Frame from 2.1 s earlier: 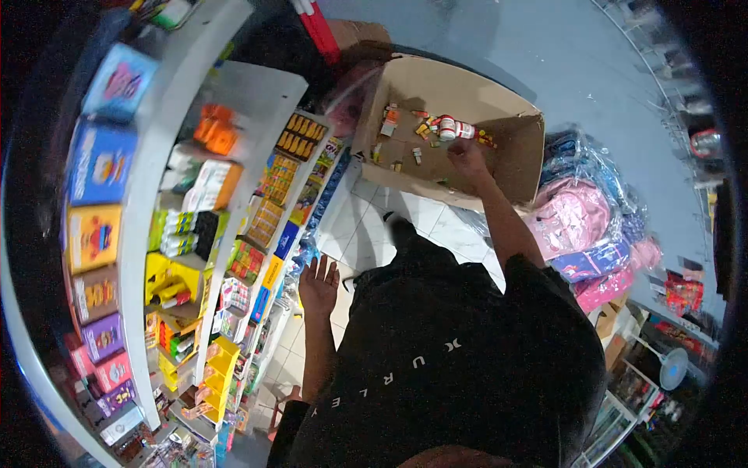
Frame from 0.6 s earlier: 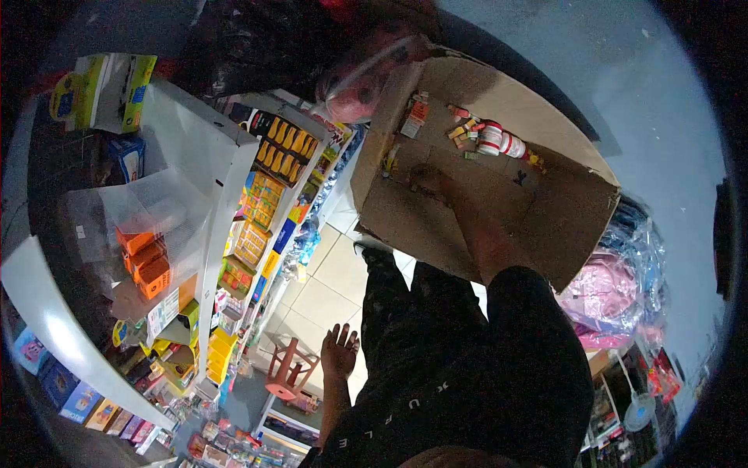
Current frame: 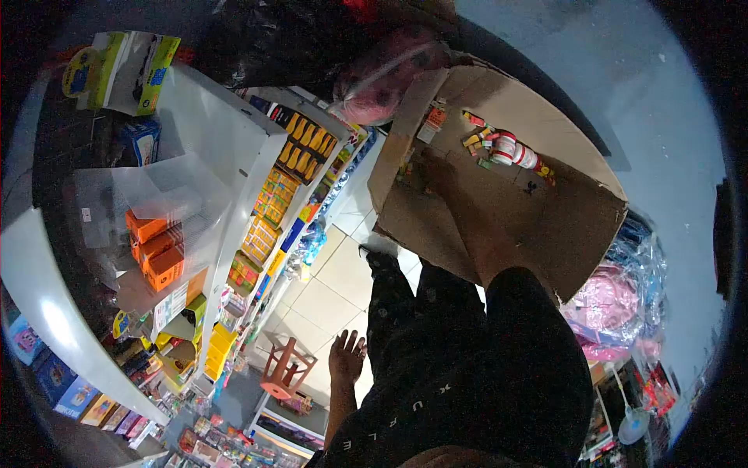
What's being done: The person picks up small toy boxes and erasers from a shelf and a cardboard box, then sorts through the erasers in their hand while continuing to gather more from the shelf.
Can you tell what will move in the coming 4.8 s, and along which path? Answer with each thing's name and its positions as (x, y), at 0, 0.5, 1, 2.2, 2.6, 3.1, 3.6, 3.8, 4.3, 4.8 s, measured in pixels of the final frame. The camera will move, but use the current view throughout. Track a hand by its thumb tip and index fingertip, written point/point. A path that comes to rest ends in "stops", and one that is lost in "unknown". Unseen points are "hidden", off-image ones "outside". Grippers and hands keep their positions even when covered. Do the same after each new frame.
left hand: (342, 344)/(348, 332) (339, 342)/(348, 333) (341, 342)/(349, 332) (362, 339)/(365, 332) (361, 333)/(365, 328) (360, 332)/(367, 328) (362, 330)/(368, 327) (363, 331)/(368, 327) (363, 306)/(367, 300) (373, 227)/(372, 216)
right hand: (421, 167)/(424, 151) (405, 167)/(416, 148) (408, 171)/(407, 149) (419, 162)/(421, 143) (427, 158)/(425, 143) (442, 148)/(438, 148) (430, 158)/(439, 151) (430, 147)/(439, 145) (475, 156)/(466, 168) (433, 170)/(441, 168)

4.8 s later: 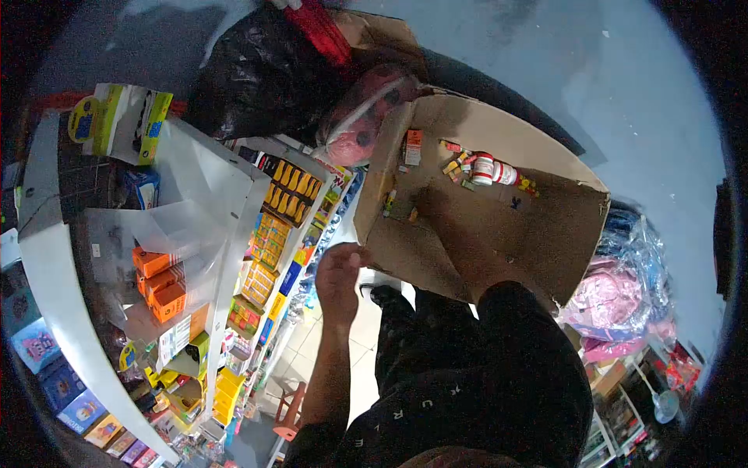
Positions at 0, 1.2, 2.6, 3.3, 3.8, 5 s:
handful of small colorful erasers: hidden hidden (272, 365) (242, 386) (259, 413) (289, 445)
small pink and white eraser: hidden hidden hidden (238, 404) (290, 340) hidden
left hand: (356, 257)/(355, 247) (380, 294)/(378, 289) (250, 352)/(257, 343) (224, 382)/(225, 379) (243, 408)/(245, 407) (281, 444)/(280, 444)
right hand: (417, 201)/(425, 198) (442, 170)/(443, 154) (272, 375)/(258, 350) (238, 407)/(235, 398) (282, 339)/(280, 332) (237, 319)/(234, 309)

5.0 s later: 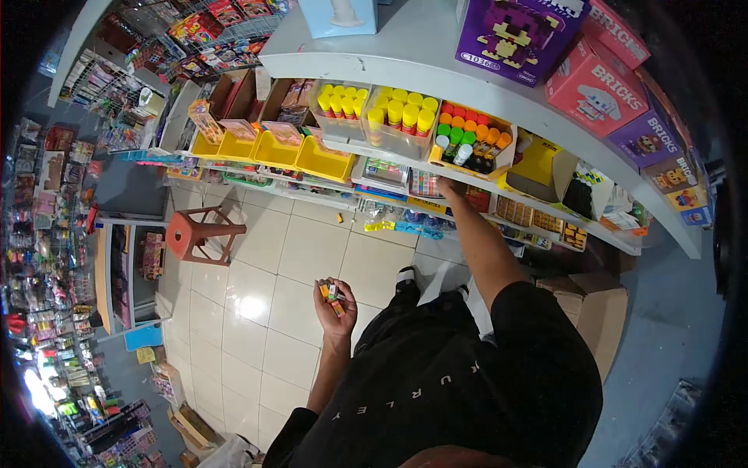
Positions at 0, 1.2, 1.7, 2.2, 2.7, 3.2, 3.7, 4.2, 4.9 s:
handful of small colorful erasers: (333, 297) (402, 231) (405, 236) (441, 253) (457, 276) (500, 245) (495, 247) (410, 285) (349, 299)
small orange eraser: hidden (410, 250) (501, 231) (541, 222) hidden hidden hidden hidden hidden
small green and white eraser: hidden hidden hidden hidden hidden (504, 251) (526, 256) (466, 225) (419, 192)
left hand: (316, 282)/(323, 282) (387, 213)/(409, 217) (391, 221)/(404, 222) (428, 239)/(440, 236) (442, 262)/(456, 262) (488, 226)/(504, 229) (486, 229)/(503, 230) (393, 274)/(406, 270) (331, 293)/(341, 289)
right hand: (439, 172)/(444, 166) (415, 256)/(419, 250) (491, 265)/(495, 267) (542, 222)/(545, 214) (535, 211)/(538, 205) (529, 263)/(533, 253) (526, 264)/(527, 251) (457, 230)/(459, 223) (419, 198)/(417, 191)

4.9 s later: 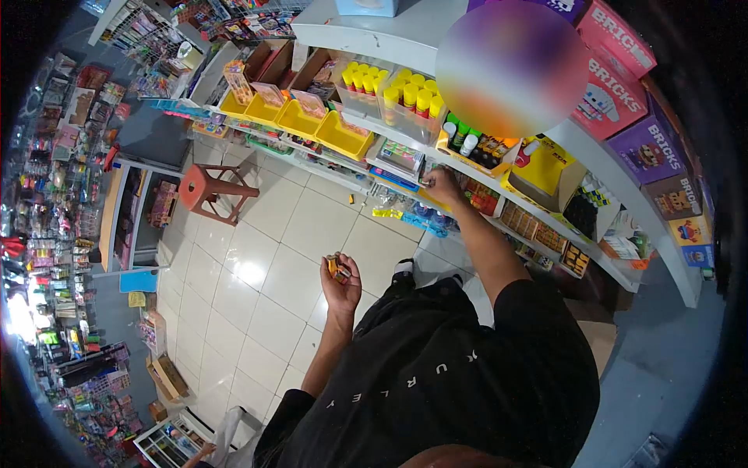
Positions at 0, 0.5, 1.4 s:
handful of small colorful erasers: (338, 268) (349, 232) (386, 209)
left hand: (322, 259)/(332, 257) (334, 219)/(349, 217) (375, 199)/(392, 196)
right hand: (427, 188)/(426, 181) (430, 189)/(428, 185) (394, 217)/(397, 210)

